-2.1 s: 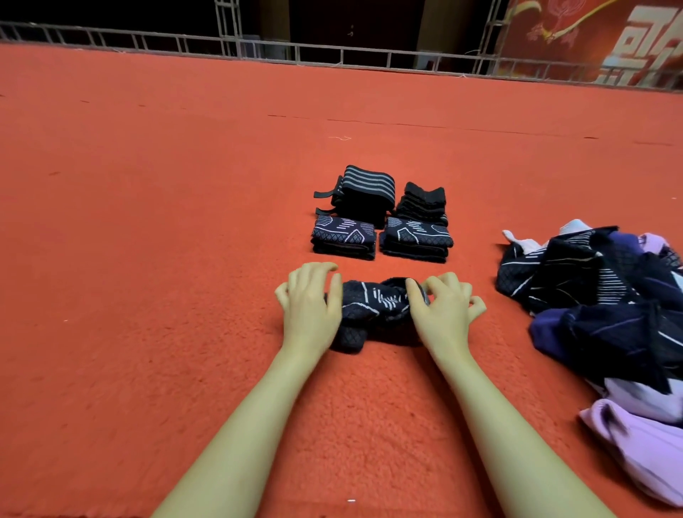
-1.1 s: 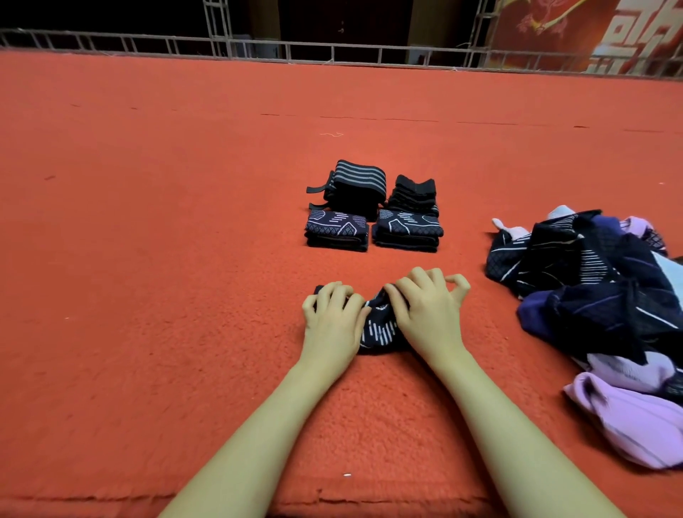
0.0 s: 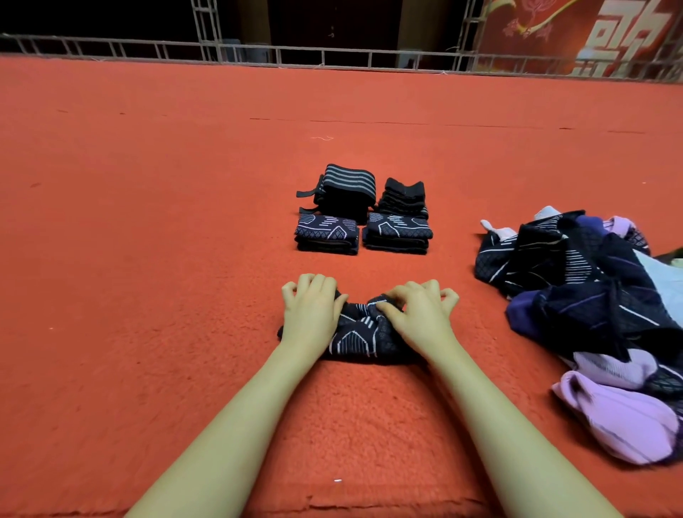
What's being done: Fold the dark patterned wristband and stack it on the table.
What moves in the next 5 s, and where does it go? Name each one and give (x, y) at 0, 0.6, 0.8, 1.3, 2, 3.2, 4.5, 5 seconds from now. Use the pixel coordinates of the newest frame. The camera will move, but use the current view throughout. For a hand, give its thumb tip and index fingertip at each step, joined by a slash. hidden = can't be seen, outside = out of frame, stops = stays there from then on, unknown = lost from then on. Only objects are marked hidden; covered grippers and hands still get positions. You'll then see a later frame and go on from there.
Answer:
black wristband with white pattern: (360, 331) (367, 276) (365, 279) (360, 283) (366, 295) (373, 296) (361, 289) (342, 291)
left hand: (341, 297)/(329, 300) (308, 245)/(296, 245) (320, 273)/(300, 258) (329, 305)/(322, 312) (338, 317)/(322, 321) (367, 266)/(366, 268) (378, 302)/(365, 278) (330, 292)/(311, 266)
right hand: (378, 295)/(383, 300) (436, 259)/(438, 259) (416, 277)/(431, 265) (412, 283)/(416, 280) (435, 313)/(414, 305) (408, 272)/(416, 280) (416, 301)/(432, 299) (362, 289)/(362, 276)

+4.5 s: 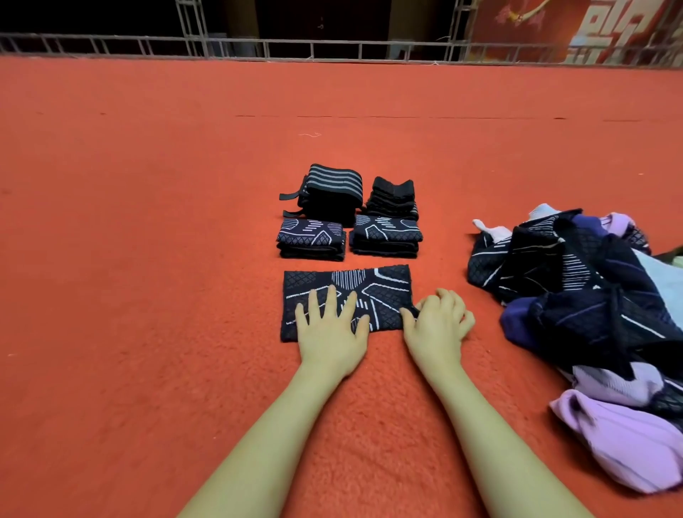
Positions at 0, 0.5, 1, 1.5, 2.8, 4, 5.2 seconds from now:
black wristband with white pattern: (348, 299) (326, 303) (317, 302) (316, 304) (360, 294) (321, 267) (310, 266)
left hand: (365, 314)/(352, 287) (314, 304)/(293, 276) (301, 309)/(284, 296) (299, 320)/(290, 278) (355, 296)/(355, 266) (313, 277)/(310, 258) (298, 288)/(298, 275)
right hand: (406, 310)/(424, 307) (347, 301)/(347, 287) (324, 312)/(322, 284) (322, 284)/(328, 273) (385, 282)/(383, 270) (328, 260)/(328, 253) (327, 283)/(323, 271)

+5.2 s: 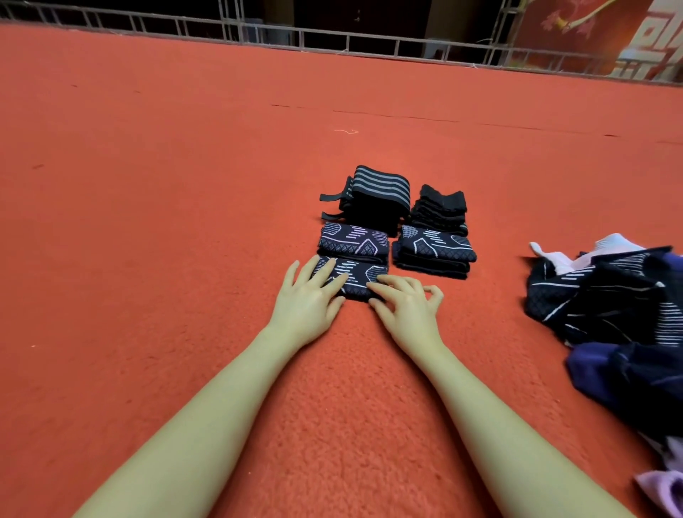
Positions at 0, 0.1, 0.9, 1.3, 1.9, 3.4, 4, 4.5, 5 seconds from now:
navy wristband with purple pattern: (632, 379) (632, 379) (588, 357) (545, 358) (403, 370) (402, 355) (406, 336) stops
left hand: (339, 301)/(338, 286) (346, 304)/(343, 282) (609, 387)/(589, 345) (590, 353)/(577, 329) (405, 373)/(403, 367) (398, 353)/(401, 349) (373, 342)/(373, 308) (393, 367)/(392, 355) (401, 372)/(378, 379)
right hand: (370, 299)/(367, 285) (378, 303)/(375, 283) (632, 395)/(654, 377) (612, 350)/(603, 344) (433, 349)/(426, 349) (445, 349)/(437, 356) (460, 316)/(465, 300) (423, 358)/(423, 352) (436, 346)/(435, 345)

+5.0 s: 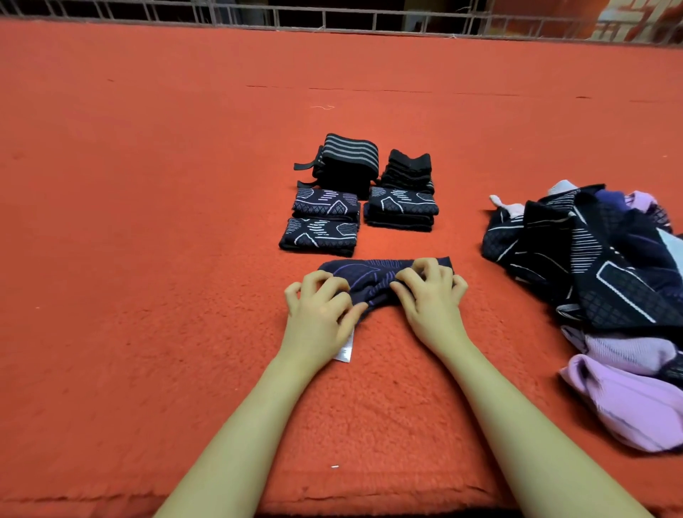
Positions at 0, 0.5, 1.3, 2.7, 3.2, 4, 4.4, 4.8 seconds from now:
navy wristband with purple pattern: (374, 283) (368, 276) (384, 293) (365, 295) (368, 295) (345, 298) (353, 295) (359, 295)
left hand: (363, 302)/(345, 312) (330, 283)/(332, 274) (345, 270)/(337, 264) (338, 288)/(312, 260) (327, 310)/(317, 285) (319, 257)/(313, 247) (331, 262)/(327, 244) (319, 294)/(313, 260)
right hand: (395, 281)/(398, 284) (411, 259)/(412, 264) (434, 273)/(456, 269) (422, 299)/(447, 296) (425, 300)/(442, 304) (344, 267)/(347, 256) (360, 265)/(358, 257) (393, 279)/(391, 267)

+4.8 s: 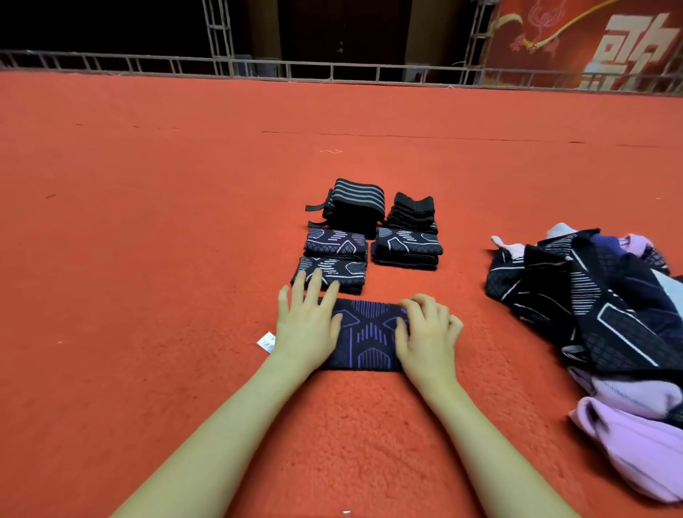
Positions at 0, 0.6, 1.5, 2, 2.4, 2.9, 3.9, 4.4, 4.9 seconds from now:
navy wristband with purple pattern: (368, 334) (364, 332) (356, 334) (359, 334) (407, 333) (397, 331) (355, 249) (338, 224) (336, 237)
left hand: (330, 332)/(324, 299) (399, 348)/(380, 316) (335, 358)/(309, 346) (336, 334)/(336, 298) (409, 319)/(415, 294) (390, 334)/(402, 310) (338, 241)/(342, 233) (323, 222)/(324, 223) (328, 245)/(330, 227)
right hand: (401, 319)/(399, 307) (425, 340)/(439, 341) (366, 346)/(373, 311) (378, 342)/(371, 308) (446, 317)/(431, 297) (415, 333)/(421, 329) (357, 255)/(361, 244) (349, 227)/(347, 220) (345, 258)/(344, 249)

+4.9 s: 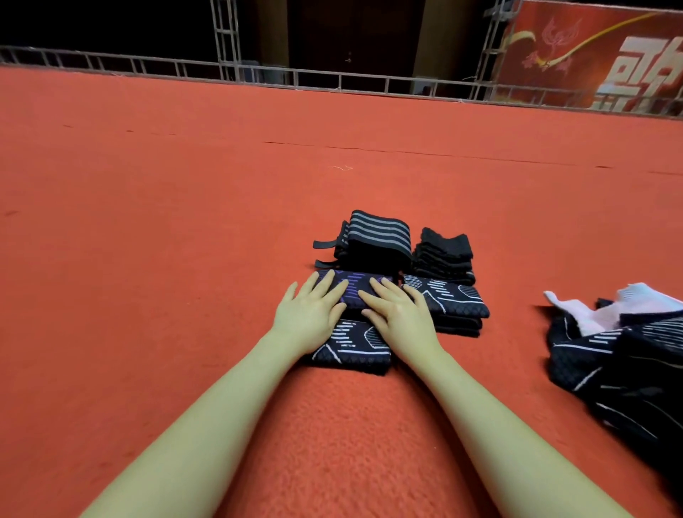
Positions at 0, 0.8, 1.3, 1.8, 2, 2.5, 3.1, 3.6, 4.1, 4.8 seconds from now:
black wristband with white lines: (664, 342) (664, 342) outside (562, 428) (467, 458) (459, 506) (448, 472) (377, 450) (383, 449) (402, 437)
left hand: (343, 300)/(345, 274) (480, 375)/(482, 330) (643, 366)/(654, 329) (533, 378)/(522, 367) (405, 424)/(409, 412) (394, 473)/(375, 472) (387, 419)/(381, 405) (332, 415)/(321, 373) (423, 487)/(405, 424) (436, 479)/(420, 418)
right hand: (364, 317)/(362, 303) (528, 385)/(517, 352) outside (567, 386)/(552, 371) (445, 422)/(431, 408) (478, 507)/(469, 503) (454, 427)/(454, 407) (392, 412)/(391, 379) (467, 468)/(499, 461) (489, 450)/(507, 436)

